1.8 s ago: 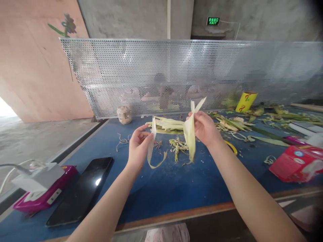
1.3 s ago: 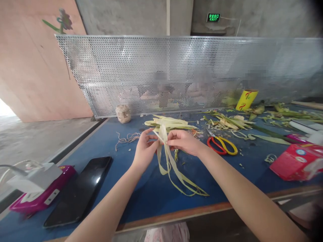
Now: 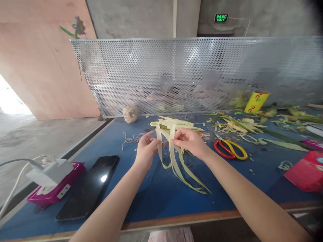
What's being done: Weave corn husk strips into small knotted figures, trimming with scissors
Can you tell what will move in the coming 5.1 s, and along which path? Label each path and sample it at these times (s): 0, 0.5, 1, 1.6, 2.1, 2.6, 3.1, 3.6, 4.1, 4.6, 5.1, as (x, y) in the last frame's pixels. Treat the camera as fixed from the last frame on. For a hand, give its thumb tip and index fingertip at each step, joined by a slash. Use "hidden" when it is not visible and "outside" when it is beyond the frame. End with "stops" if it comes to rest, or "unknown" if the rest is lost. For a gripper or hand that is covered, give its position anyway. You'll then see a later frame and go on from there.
bunch of pale corn husk strips: (172, 153) (174, 159) (173, 162) (174, 161) (172, 157) (176, 169) (176, 167) (176, 171) (177, 165) (180, 167) (180, 161)
left hand: (162, 139)/(156, 131) (169, 143)/(167, 134) (170, 142)/(167, 134) (165, 136)/(165, 132) (168, 137)/(162, 130) (173, 144)/(165, 129) (171, 139)/(165, 128) (172, 142)/(167, 128) (175, 145)/(161, 129) (178, 146)/(164, 130) (181, 151)/(176, 136)
right hand: (172, 141)/(177, 141) (171, 141)/(175, 141) (169, 145)/(174, 144) (169, 145)/(175, 144) (168, 146)/(174, 146) (173, 156)/(177, 155) (173, 152)/(174, 151) (171, 151)/(168, 150) (172, 137)/(168, 135) (172, 139)/(169, 142) (174, 132)/(172, 134)

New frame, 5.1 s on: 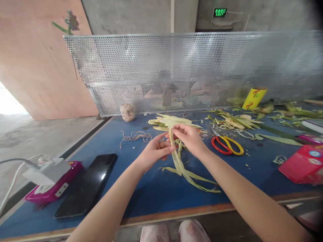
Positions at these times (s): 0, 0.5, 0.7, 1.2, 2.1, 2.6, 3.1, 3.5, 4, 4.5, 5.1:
bunch of pale corn husk strips: (176, 158) (179, 142) (183, 144) (179, 142) (173, 131) (178, 131) (171, 125) (168, 131) (170, 128) (172, 124) (179, 125)
left hand: (177, 148)/(173, 133) (173, 157)/(178, 139) (175, 165)/(182, 144) (183, 169)/(186, 157) (173, 142)/(177, 130) (169, 142)/(163, 129) (167, 146)/(169, 128) (167, 140)/(146, 114) (165, 133)/(162, 122) (171, 141)/(169, 125) (166, 138)/(168, 127)
right hand: (171, 129)/(169, 131) (184, 118)/(185, 120) (191, 116)/(192, 118) (193, 116)/(193, 118) (195, 111)/(194, 113) (196, 111)/(192, 116) (192, 115)/(189, 118) (184, 120)/(182, 123) (193, 114)/(191, 117) (198, 110)/(196, 114) (209, 106)/(207, 107)

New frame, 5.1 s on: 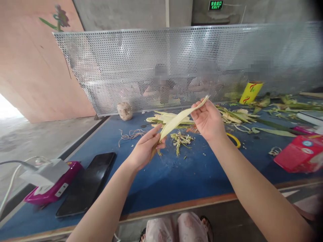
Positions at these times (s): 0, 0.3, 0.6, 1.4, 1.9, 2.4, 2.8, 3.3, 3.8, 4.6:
bunch of pale corn husk strips: (176, 122) (183, 126) (183, 127) (186, 155) (184, 157) stops
left hand: (163, 135)/(165, 124) (166, 139)/(168, 126) (165, 139)/(165, 125) (175, 161)/(175, 137) (174, 168)/(175, 139) (175, 168)/(177, 140) stops
right hand: (205, 101)/(203, 102) (206, 101)/(206, 102) (202, 106)/(203, 106) (181, 130)/(181, 133) (160, 140)/(156, 142) (161, 141)/(161, 143) (158, 141)/(159, 144) (157, 138)/(157, 142) (160, 141)/(158, 146) (158, 135)/(156, 131)

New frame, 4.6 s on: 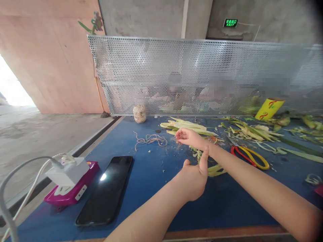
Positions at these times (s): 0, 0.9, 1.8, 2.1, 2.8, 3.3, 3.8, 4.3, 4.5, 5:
bunch of pale corn husk strips: (213, 171) (213, 171) (213, 171) (213, 168) (204, 160) (207, 157) (208, 158) stops
short piece of thin string: (179, 143) (179, 145) (178, 146) (184, 143) (198, 148) (201, 152) stops
left hand: (198, 181)/(206, 152) (199, 182)/(206, 152) (199, 181)/(206, 152) (199, 177)/(203, 148) (197, 163)/(200, 138) (200, 162)/(206, 138) (209, 165)/(211, 139) (210, 169)/(210, 138) (209, 166)/(210, 138) (206, 157)/(203, 133)
right hand: (178, 141)/(177, 137) (177, 138)/(180, 139) (177, 135)/(178, 139) (185, 138)/(185, 142) (196, 150)/(197, 155) (199, 150)/(199, 156) (201, 151)/(197, 154) (202, 151)/(198, 155) stops

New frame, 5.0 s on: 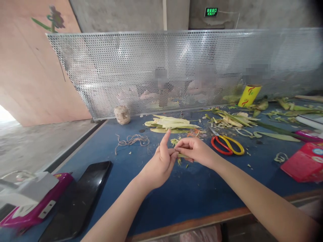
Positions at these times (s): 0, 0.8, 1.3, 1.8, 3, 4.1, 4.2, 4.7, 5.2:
bunch of pale corn husk strips: (182, 155) (182, 151) (183, 149) (182, 146) (183, 148) (183, 148) (184, 148) (184, 146) (193, 155)
left hand: (177, 155)/(172, 131) (176, 145)/(160, 131) (174, 144)/(161, 133) (174, 149)/(165, 131) (173, 151)/(155, 123) (173, 150)/(157, 123) (172, 150)/(156, 123) (172, 149)/(160, 125) (181, 163)/(180, 150)
right hand: (174, 150)/(175, 153) (176, 156)/(173, 146) (177, 152)/(174, 146) (176, 147)/(175, 145) (178, 152)/(178, 145) (179, 150)/(177, 147) (178, 150)/(178, 147) (177, 146)/(179, 143) (179, 142)/(181, 140)

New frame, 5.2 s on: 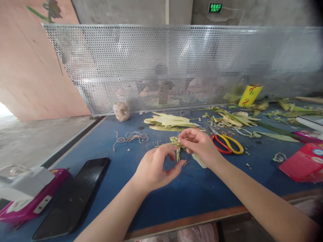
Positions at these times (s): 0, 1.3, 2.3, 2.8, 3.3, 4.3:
bunch of pale corn husk strips: (192, 153) (194, 157) (197, 161) (193, 161) (197, 162) (195, 160)
left hand: (180, 160)/(179, 148) (178, 154)/(187, 152) (187, 169)/(202, 170) (179, 152)/(189, 146) (190, 171)/(209, 175) (179, 152)/(172, 128)
right hand: (178, 140)/(180, 138) (177, 143)/(178, 139) (177, 147)/(176, 140) (177, 144)/(178, 139) (177, 149)/(177, 141) (179, 143)/(179, 138)

